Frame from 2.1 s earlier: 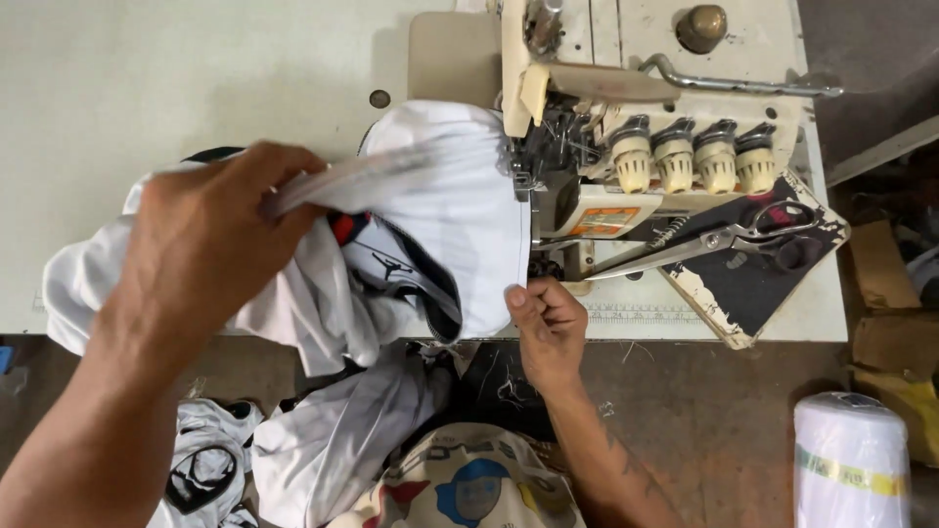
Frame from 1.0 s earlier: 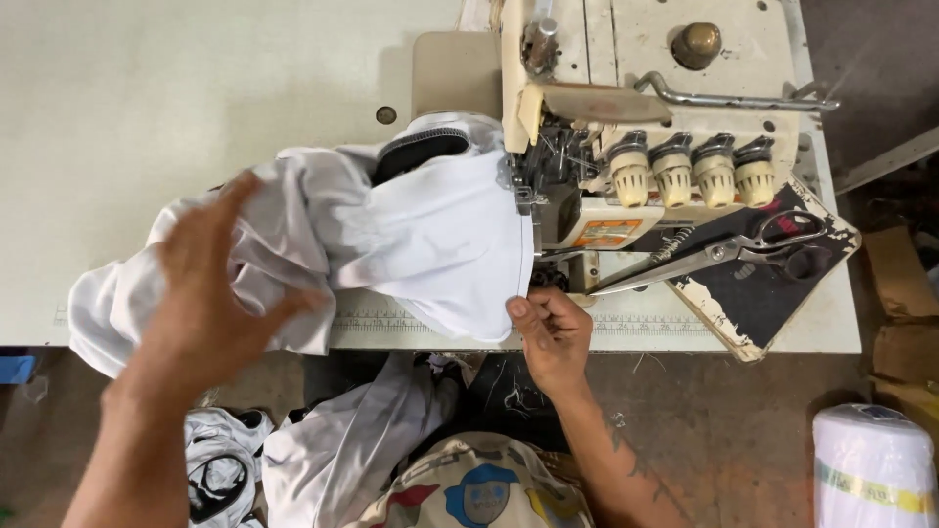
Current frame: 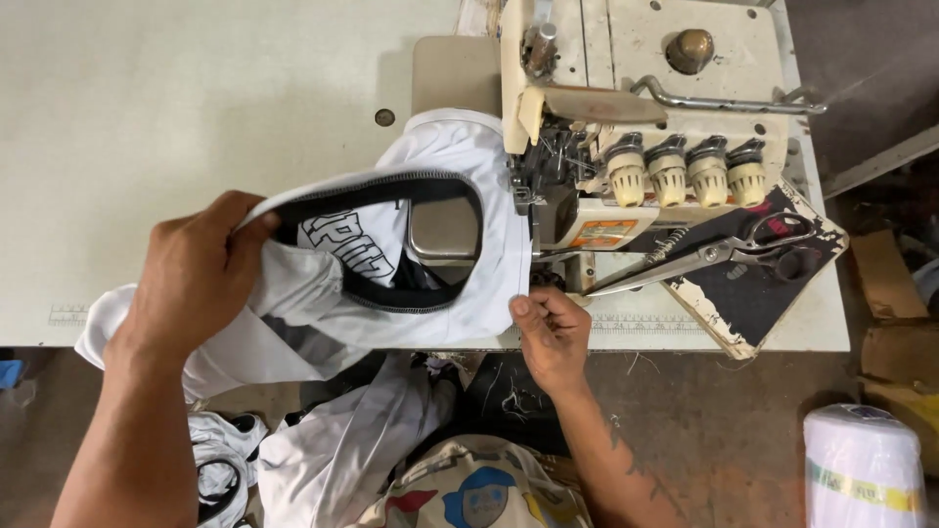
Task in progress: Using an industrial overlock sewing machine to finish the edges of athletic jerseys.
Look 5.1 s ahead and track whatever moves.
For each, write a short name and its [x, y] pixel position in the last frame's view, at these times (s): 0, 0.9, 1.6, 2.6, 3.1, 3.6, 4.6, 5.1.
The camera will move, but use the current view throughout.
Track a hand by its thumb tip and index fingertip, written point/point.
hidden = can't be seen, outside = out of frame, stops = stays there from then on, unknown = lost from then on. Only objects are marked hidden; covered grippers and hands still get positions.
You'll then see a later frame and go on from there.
white jersey with black trim: [323, 279] [319, 262] [271, 294] outside outside stops
white jersey with black trim: [352, 437] [352, 437] [352, 437] [352, 437] [324, 454] [121, 242] [179, 252] [136, 251]
large metal scissors: [713, 254] [713, 254] [678, 269] [715, 250] [735, 240] stops
left hand: [261, 220]/[266, 215] [480, 285]/[506, 265] [480, 336]/[448, 252] [91, 510]/[37, 485] [209, 519]/[233, 483] outside [146, 222]/[72, 198] outside
right hand: [516, 303]/[514, 314] [517, 267]/[508, 283] [653, 281]/[662, 260] unknown

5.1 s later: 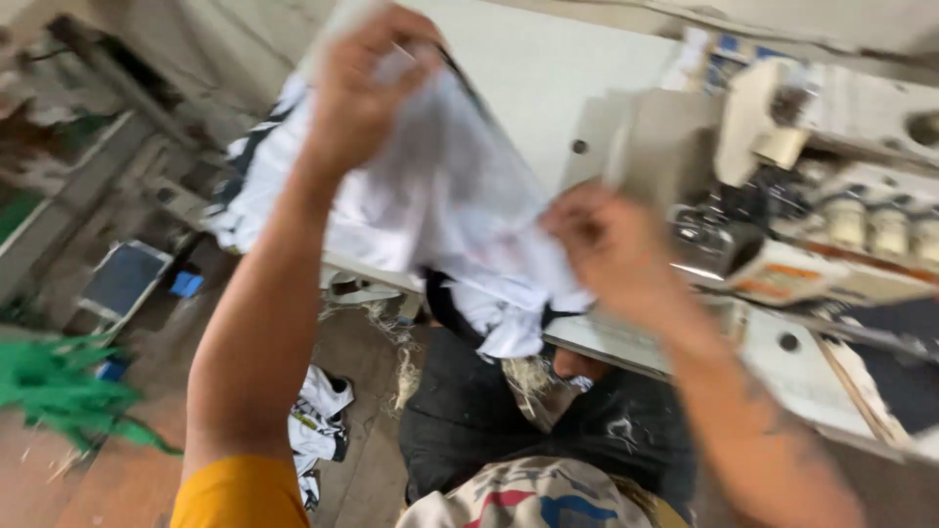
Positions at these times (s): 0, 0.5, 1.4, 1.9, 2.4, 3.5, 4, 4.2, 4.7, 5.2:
white jersey with black trim: [411, 205] [482, 211] [524, 219] [505, 238] [506, 222] [491, 235] [498, 224] [502, 214] stops
left hand: [442, 61]/[442, 51] [715, 245]/[704, 230] [711, 248]/[720, 212] [490, 270]/[509, 196] [543, 321]/[547, 249] [477, 232]/[501, 198] [458, 242]/[483, 202] [438, 203]/[462, 158] [657, 344]/[653, 236] [653, 397]/[694, 306]
right hand: [547, 231]/[548, 230] [660, 299]/[725, 250] [700, 311]/[694, 329] [693, 328]/[685, 347] [684, 329]/[681, 338] [681, 324]/[677, 339] [677, 322]/[685, 350] [675, 323]/[677, 343] [669, 334]/[670, 314] [663, 351]/[663, 346]

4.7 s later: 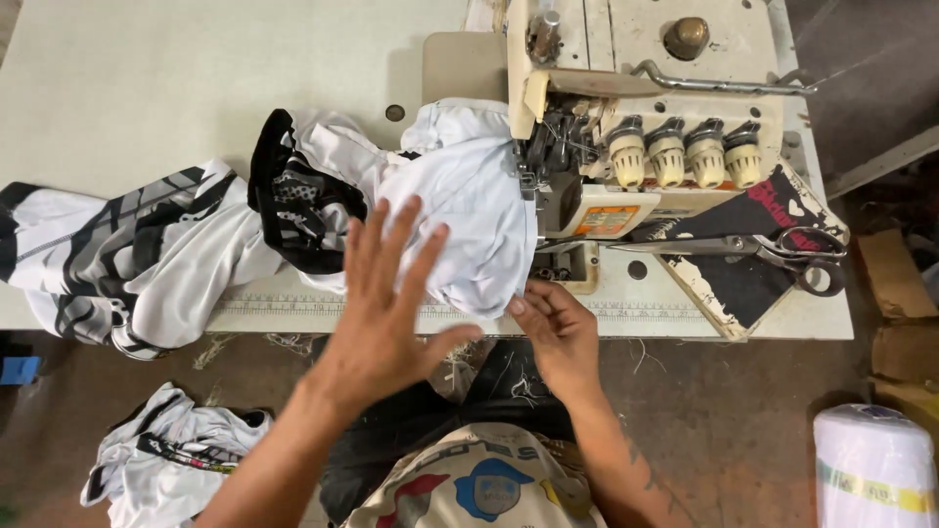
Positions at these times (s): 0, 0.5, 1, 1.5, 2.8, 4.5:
white jersey with black trim: [286, 235] [291, 225] [295, 223] [273, 219] [242, 245] [280, 228]
large metal scissors: [738, 243] [738, 243] [738, 243] [738, 243] [613, 229] [745, 231]
left hand: [486, 332]/[438, 226] [511, 374]/[508, 286] [507, 278]/[525, 264] [475, 205]/[513, 174] [387, 302]/[388, 267] [485, 89]/[432, 105]
right hand: [514, 304]/[514, 281] [506, 327]/[508, 321] [529, 260]/[551, 240] [557, 242]/[576, 228] [596, 257]/[620, 244] [423, 250]/[427, 212]

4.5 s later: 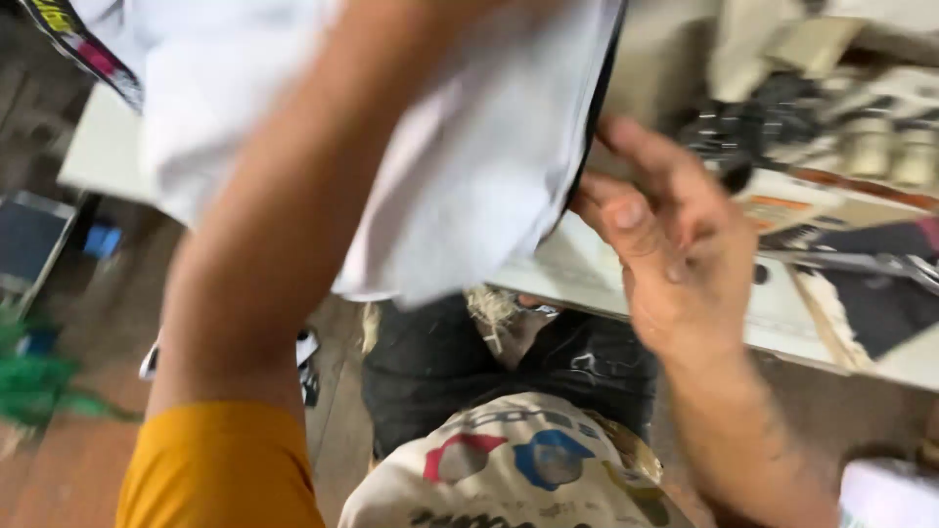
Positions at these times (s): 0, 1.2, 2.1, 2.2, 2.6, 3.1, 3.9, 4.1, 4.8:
white jersey with black trim: [411, 161] [468, 169] [490, 172] [480, 173] [486, 162] [485, 175] [480, 169] [480, 191] [476, 178]
left hand: [677, 50]/[607, 59] [661, 220]/[685, 147] [424, 158]/[417, 70] [449, 263]/[431, 112] [409, 194]/[408, 72] [370, 88]/[372, 97] [436, 231]/[426, 108] [372, 181]/[392, 160] [605, 276]/[616, 209]
right hand: [614, 217]/[609, 177] [655, 270]/[646, 286] [646, 286]/[646, 307] [642, 284]/[643, 303] [638, 280]/[642, 302] [643, 285]/[652, 310] [635, 286]/[650, 313] [641, 281]/[655, 306] [633, 303]/[629, 292]

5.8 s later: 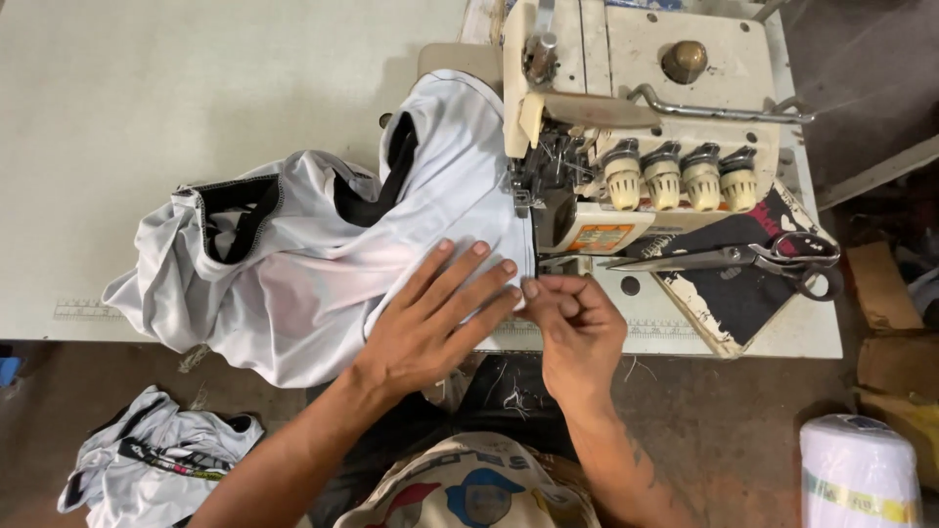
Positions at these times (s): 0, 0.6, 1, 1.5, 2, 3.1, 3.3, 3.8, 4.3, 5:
white jersey with black trim: [337, 257] [281, 239] [276, 269] [264, 275] [177, 239] [167, 349] [40, 350] [268, 263] [314, 238] [337, 252]
large metal scissors: [732, 257] [708, 259] [701, 252] [548, 239] [641, 248] hidden hidden [726, 263] stops
left hand: [498, 312]/[522, 296] [459, 232]/[472, 182] [429, 278]/[443, 241] [423, 324]/[464, 303] [209, 274]/[227, 191] [111, 334]/[174, 308] outside/[45, 227] [486, 229]/[472, 212] [491, 254]/[495, 225] [393, 350]/[347, 234]
right hand: [529, 290]/[537, 282] [644, 297]/[671, 255] [689, 266]/[702, 254] [526, 258]/[559, 244] [660, 274]/[645, 255] [342, 388]/[350, 354] [297, 434]/[308, 381] [471, 306]/[504, 246] [513, 296]/[521, 240] [523, 334]/[524, 358]

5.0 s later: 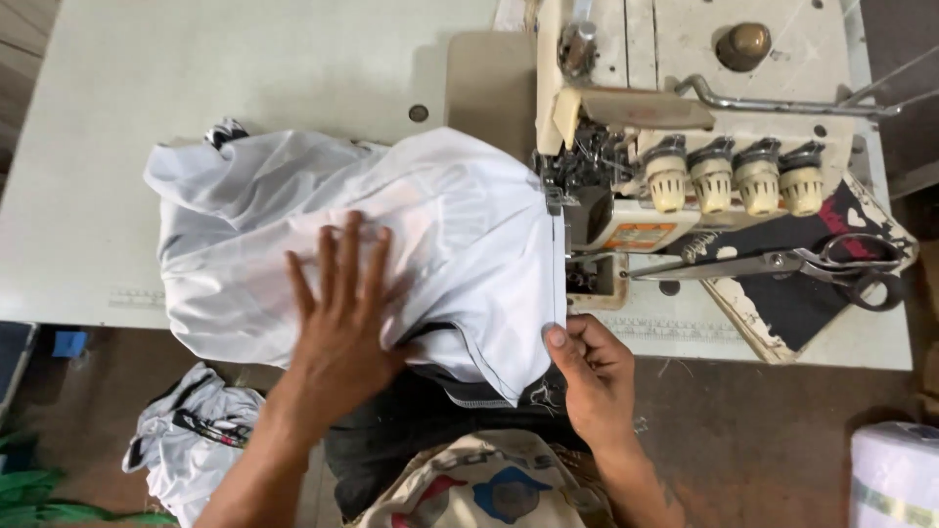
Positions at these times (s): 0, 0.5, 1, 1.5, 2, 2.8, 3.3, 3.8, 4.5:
white jersey with black trim: [367, 249] [369, 257] [362, 247] [361, 246] [359, 253] [361, 263] [300, 268] [366, 264] [401, 283]
left hand: [421, 345]/[376, 232] [335, 237]/[315, 177] [301, 245]/[282, 207] [354, 354]/[317, 218] [370, 323]/[319, 224] [400, 343]/[364, 241] [374, 287]/[376, 245] [489, 245]/[486, 208] [529, 192]/[539, 176]
right hand: [553, 334]/[553, 358] [542, 324]/[544, 344] [546, 312]/[549, 330] [540, 317]/[548, 336] [541, 319]/[552, 343] [541, 317]/[546, 333] unknown

